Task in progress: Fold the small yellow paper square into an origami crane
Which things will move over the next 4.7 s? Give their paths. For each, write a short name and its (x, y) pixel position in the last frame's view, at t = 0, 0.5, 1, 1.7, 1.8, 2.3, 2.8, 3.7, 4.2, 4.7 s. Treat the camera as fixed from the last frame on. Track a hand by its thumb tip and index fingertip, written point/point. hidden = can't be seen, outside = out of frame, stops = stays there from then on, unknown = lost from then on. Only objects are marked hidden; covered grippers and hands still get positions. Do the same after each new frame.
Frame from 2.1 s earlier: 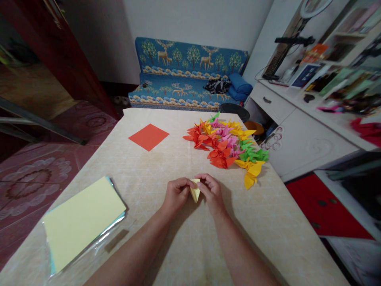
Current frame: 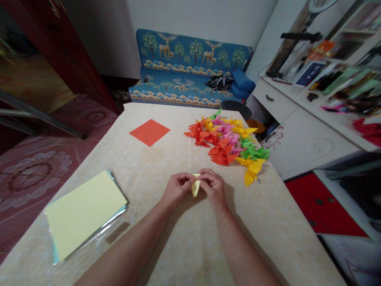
pale yellow folded origami paper: (196, 186) (195, 185) (194, 185) (195, 184) (195, 184) (194, 187) (195, 178) (195, 186) (193, 187) (191, 183)
left hand: (197, 181)/(197, 181) (197, 182)/(197, 180) (195, 181)/(196, 178) (197, 182)/(192, 177) (198, 183)/(193, 176) (196, 179)/(195, 177) (196, 179)/(195, 175) (193, 178)/(197, 175) (193, 177)/(192, 173) (193, 178)/(193, 174)

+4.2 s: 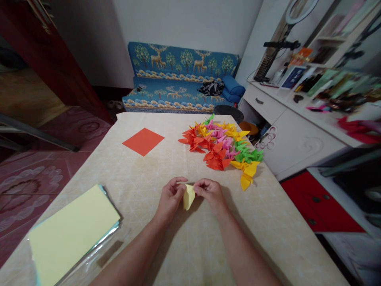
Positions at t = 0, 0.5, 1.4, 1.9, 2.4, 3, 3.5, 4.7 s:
pale yellow folded origami paper: (189, 196) (187, 191) (190, 187) (193, 192) (191, 191) (191, 194) (195, 196) (197, 188)
left hand: (188, 185)/(187, 181) (189, 186)/(188, 182) (190, 186)/(191, 184) (191, 187)/(188, 182) (190, 187)/(188, 186) (188, 185)/(188, 186) (188, 189)/(190, 189) (195, 192)/(195, 199)
right hand: (194, 188)/(194, 188) (191, 189)/(194, 191) (198, 185)/(199, 181) (197, 185)/(198, 187) (196, 185)/(197, 187) (195, 186)/(196, 187) (197, 185)/(197, 188) (201, 183)/(201, 178)

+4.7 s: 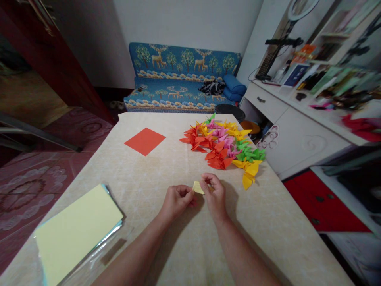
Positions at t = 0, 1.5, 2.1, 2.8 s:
pale yellow folded origami paper: (199, 188) (196, 189) (192, 187) (191, 185)
right hand: (203, 182)/(203, 178) (197, 187)/(199, 196) (195, 185)/(198, 194) (195, 185)/(197, 193)

